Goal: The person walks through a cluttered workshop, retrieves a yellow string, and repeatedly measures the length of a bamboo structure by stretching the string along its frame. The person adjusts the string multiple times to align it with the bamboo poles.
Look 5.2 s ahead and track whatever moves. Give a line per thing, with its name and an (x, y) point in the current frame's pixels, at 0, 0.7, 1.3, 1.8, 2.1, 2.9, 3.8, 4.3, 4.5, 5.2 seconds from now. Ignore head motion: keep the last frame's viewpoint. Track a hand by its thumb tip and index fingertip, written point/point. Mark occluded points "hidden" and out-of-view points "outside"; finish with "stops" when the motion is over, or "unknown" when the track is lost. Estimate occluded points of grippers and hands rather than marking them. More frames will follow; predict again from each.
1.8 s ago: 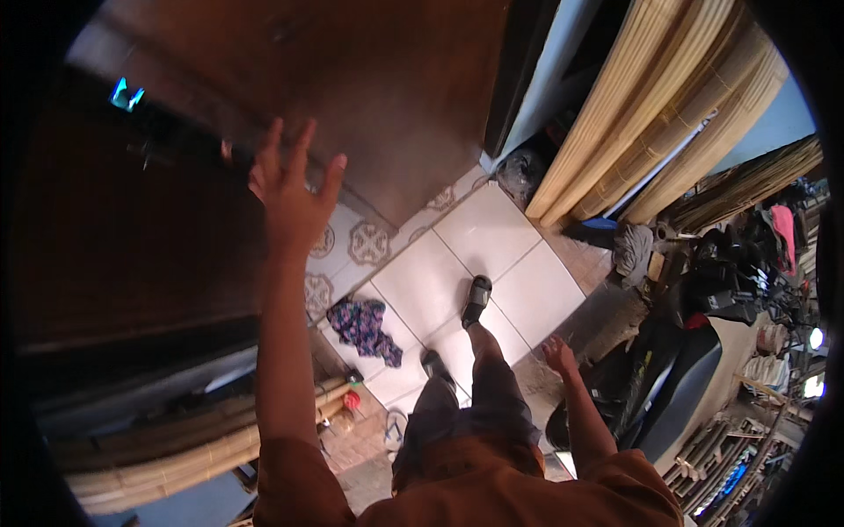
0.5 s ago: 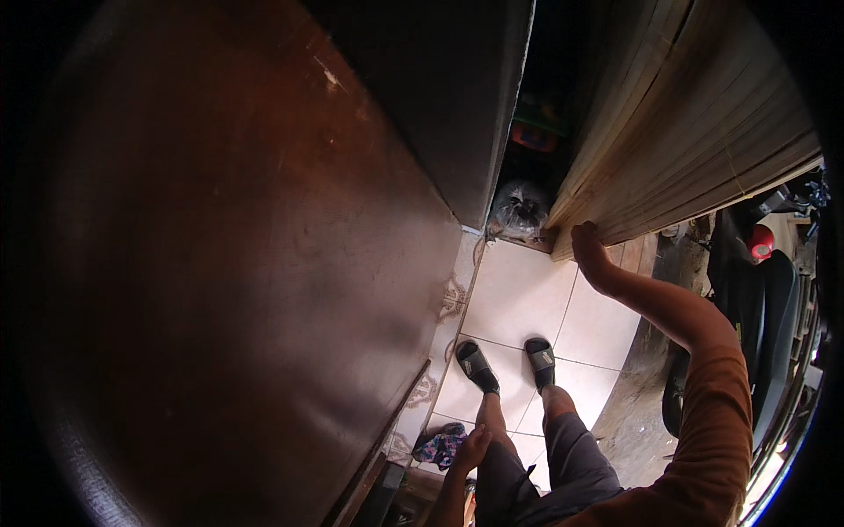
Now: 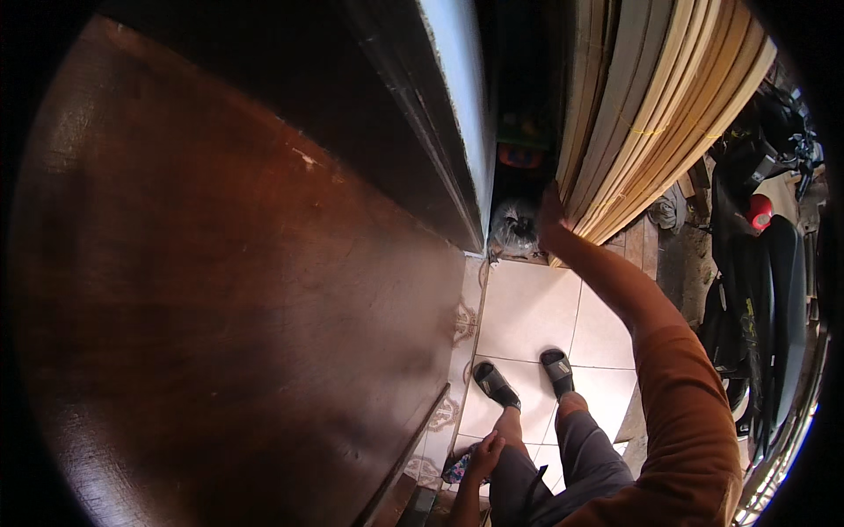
black plastic bag: hidden hidden hidden (511, 262) (501, 310) (467, 327) (544, 410) (737, 509) hidden hidden
bundle of yellow string: hidden hidden hidden hidden hidden hidden (617, 370) (710, 523) hidden hidden
left hand: (503, 439)/(495, 433) (447, 359)/(446, 354) (477, 321)/(466, 304) (513, 283)/(487, 257) (495, 289)/(488, 284) (475, 328)/(476, 324) (525, 404)/(535, 413) (727, 493)/(720, 497) unknown
right hand: (539, 221)/(543, 207) (498, 184)/(504, 174) (528, 172)/(529, 163) (524, 273)/(516, 273) (500, 297)/(490, 298) (530, 134)/(534, 132) (612, 404)/(612, 390) outside unknown

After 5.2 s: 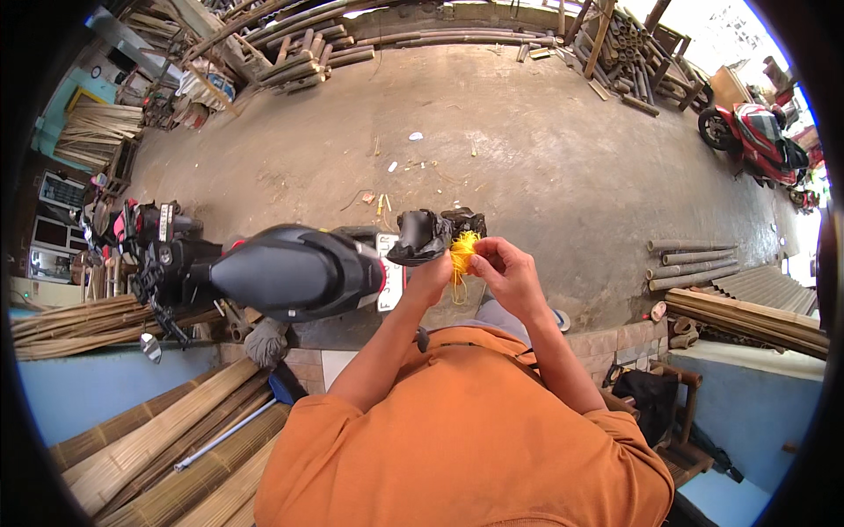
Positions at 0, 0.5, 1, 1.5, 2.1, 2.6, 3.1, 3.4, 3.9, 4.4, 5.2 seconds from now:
black plastic bag: (429, 233) (484, 148) (453, 97) (395, 73) (372, 77) (383, 80) (370, 87) (368, 88) (358, 94) stops
bundle of yellow string: (463, 253) (515, 129) (488, 62) (431, 16) outside outside outside outside outside outside outside
left hand: (458, 245)/(468, 249) (508, 119)/(510, 117) (472, 58)/(478, 63) (411, 36)/(416, 35) (379, 36)/(383, 36) (375, 42)/(373, 46) (360, 53)/(359, 57) (356, 58)/(355, 60) (357, 18)/(357, 24) outside (229, 13)/(224, 19)
right hand: (477, 259)/(479, 250) (530, 116)/(531, 113) (534, 43)/(528, 45) outside outside outside unknown

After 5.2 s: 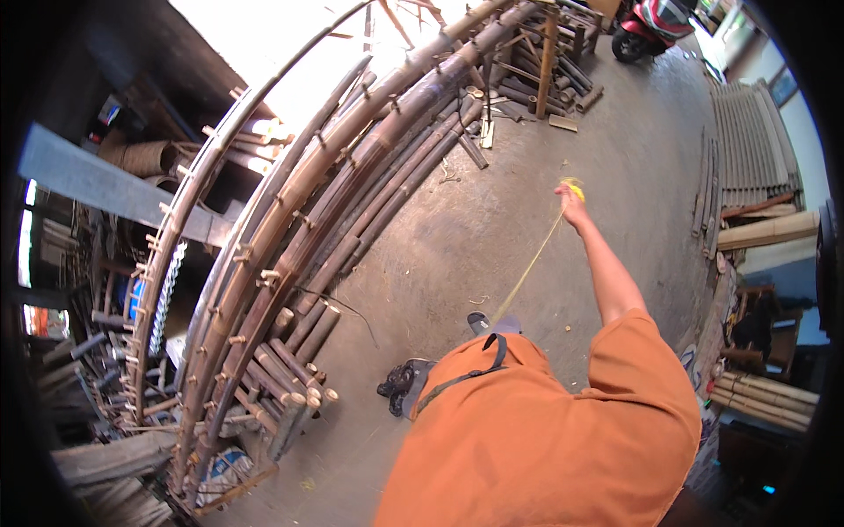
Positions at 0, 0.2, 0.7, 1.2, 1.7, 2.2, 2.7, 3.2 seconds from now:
bundle of yellow string: (574, 192) (586, 200) (477, 237) (454, 261) (480, 261) (537, 207) (493, 215) (452, 223)
left hand: outside outside (456, 296)/(425, 255) (440, 276)/(449, 267) (446, 325)/(445, 304) (257, 437)/(249, 426) (298, 432)/(262, 415) (415, 285)/(418, 271)
right hand: (558, 184)/(552, 192) (575, 194)/(563, 210) (527, 218)/(538, 254) (560, 211)/(550, 252) (557, 169)/(556, 198) (586, 142)/(586, 162) (531, 132)/(539, 155) (514, 119)/(526, 148)

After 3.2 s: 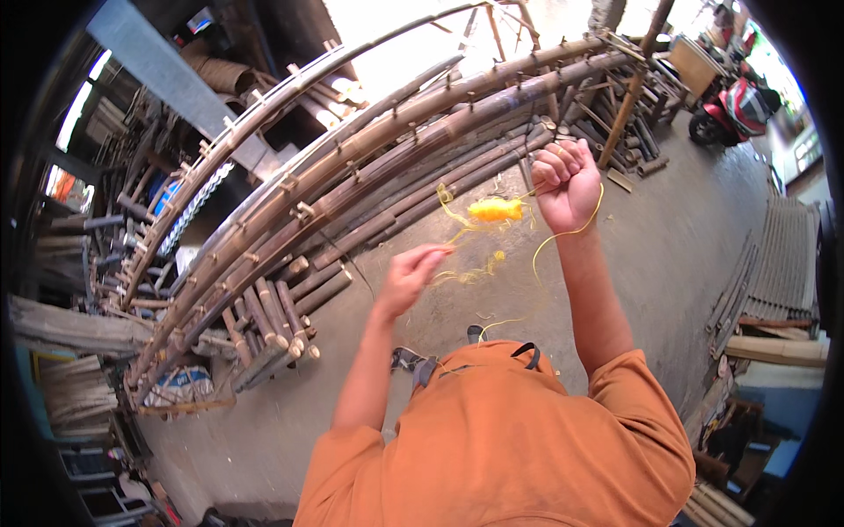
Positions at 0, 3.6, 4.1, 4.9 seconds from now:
bundle of yellow string: (493, 211) hidden outside (422, 399)
left hand: (438, 256)/(446, 246) (345, 506)/(315, 487) outside outside

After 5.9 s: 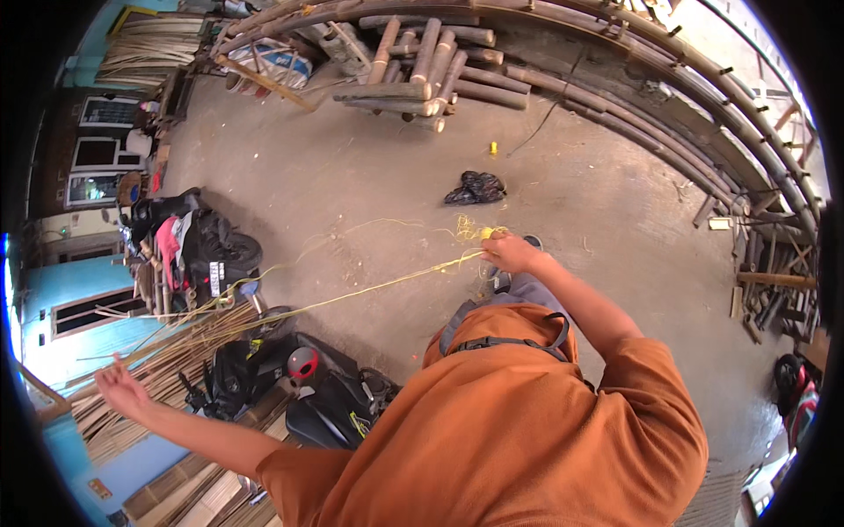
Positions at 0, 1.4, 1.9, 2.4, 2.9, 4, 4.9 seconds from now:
bundle of yellow string: (481, 233) (509, 213) (459, 218) (407, 224) (419, 200) (346, 176) (310, 228)
left hand: (100, 361)/(106, 358) (190, 365)/(189, 367) (358, 216)/(368, 203) (162, 330)/(163, 324) (168, 410)/(172, 412) (239, 388)/(242, 388) (355, 260)/(366, 246)
right hand: (486, 257)/(488, 250) (524, 213)/(531, 212) (371, 205)/(383, 207) (467, 215)/(473, 208) (534, 120)/(543, 128) outside (331, 240)/(358, 254)

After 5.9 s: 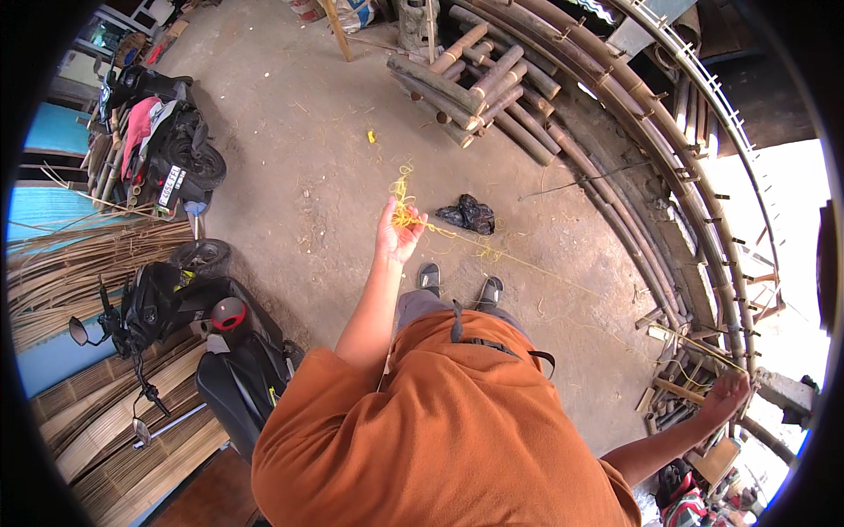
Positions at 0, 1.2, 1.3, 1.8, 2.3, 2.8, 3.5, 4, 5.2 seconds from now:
bundle of yellow string: (405, 212) (538, 251) (527, 246) (712, 293) (646, 260) (514, 233) (386, 238) (370, 225) (628, 241)
left hand: (393, 201)/(401, 207) (422, 210)/(429, 200) (404, 201)/(407, 190) (182, 210)/(181, 202) (193, 223)/(183, 220) (511, 210)/(513, 201) (380, 242)/(372, 234) (231, 199)/(239, 197) (324, 206)/(320, 208)
right hand: (746, 374)/(737, 382) (583, 243)/(578, 243) (603, 240)/(599, 244) (725, 276)/(722, 276) (716, 246)/(710, 245) (639, 211)/(639, 192) (766, 261)/(763, 264) (757, 295)/(754, 302) (637, 220)/(626, 218)

